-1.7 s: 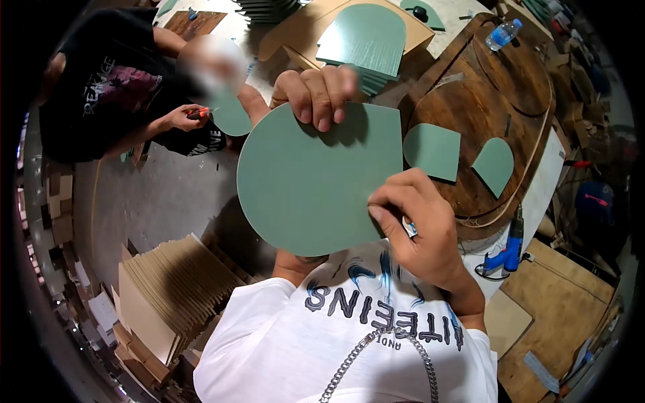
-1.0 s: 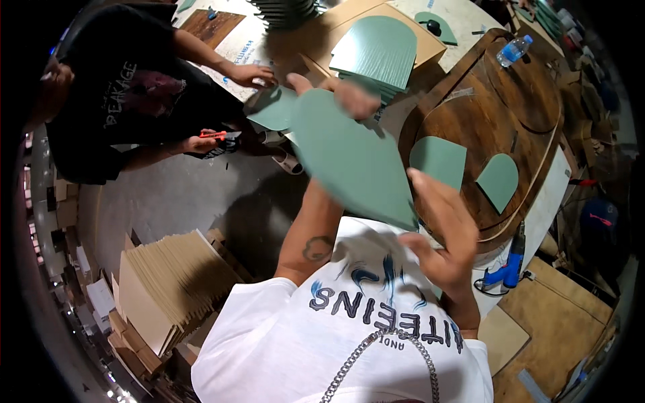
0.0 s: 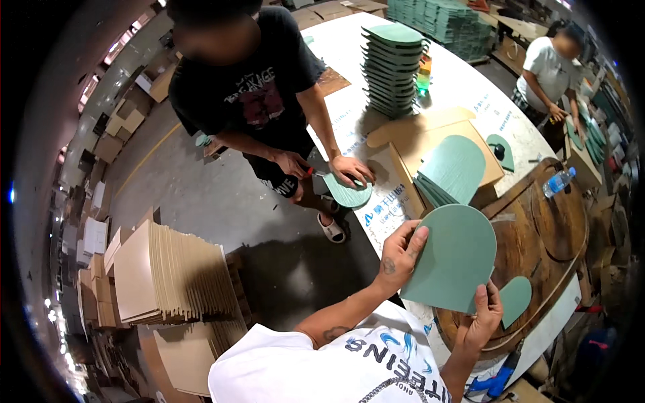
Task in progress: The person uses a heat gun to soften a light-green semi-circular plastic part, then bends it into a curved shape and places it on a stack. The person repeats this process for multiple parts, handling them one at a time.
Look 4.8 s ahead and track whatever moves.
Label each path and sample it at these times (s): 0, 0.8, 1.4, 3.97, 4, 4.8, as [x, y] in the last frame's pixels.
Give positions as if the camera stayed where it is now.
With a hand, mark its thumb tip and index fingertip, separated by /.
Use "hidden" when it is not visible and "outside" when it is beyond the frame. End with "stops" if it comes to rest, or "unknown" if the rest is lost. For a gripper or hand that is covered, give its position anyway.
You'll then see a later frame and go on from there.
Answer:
light-green arch-shaped panel: [451, 259] [472, 279] [503, 287] [477, 270] [471, 271] [467, 276]
left hand: [426, 231]/[431, 228] [460, 233]/[468, 242] [452, 292]/[469, 274] [441, 223]/[445, 228] [447, 235]/[446, 240] [469, 268]/[465, 258]
right hand: [482, 288]/[484, 276] [508, 302]/[496, 294] [528, 316]/[519, 304] [476, 297]/[481, 280] [469, 295]/[475, 280] [471, 295]/[479, 295]

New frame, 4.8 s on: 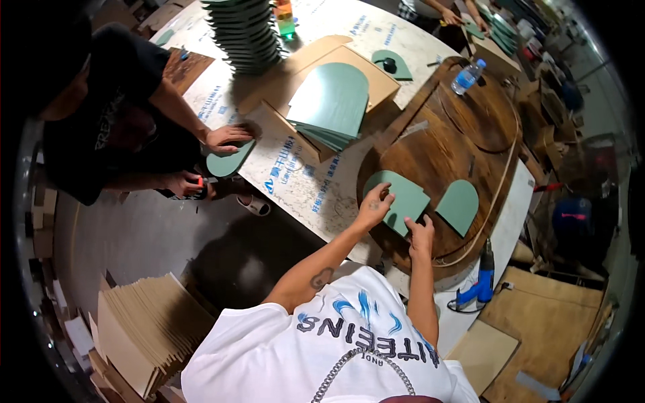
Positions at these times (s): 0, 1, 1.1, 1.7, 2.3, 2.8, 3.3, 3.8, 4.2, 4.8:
light-green arch-shaped panel: [459, 207] [459, 207] [459, 207] [457, 204] [454, 229] [348, 224] [337, 232] [362, 234] [360, 226] [356, 224]
left hand: [394, 195]/[386, 184] [295, 213]/[309, 214] [287, 228]/[299, 229] [347, 203]/[356, 205] [341, 217]/[360, 204] [319, 214]/[333, 187] [289, 200]/[312, 181] [294, 206]/[289, 178] [294, 206]/[302, 188] [334, 199]/[346, 193]
right hand: [409, 219]/[420, 215] [402, 147]/[407, 147] [432, 174]/[451, 174] [452, 200]/[462, 200] [410, 280]/[396, 225] [370, 251]/[410, 189] [439, 239]/[426, 211] [431, 249]/[421, 212] [412, 272]/[397, 237] [480, 283]/[481, 289]

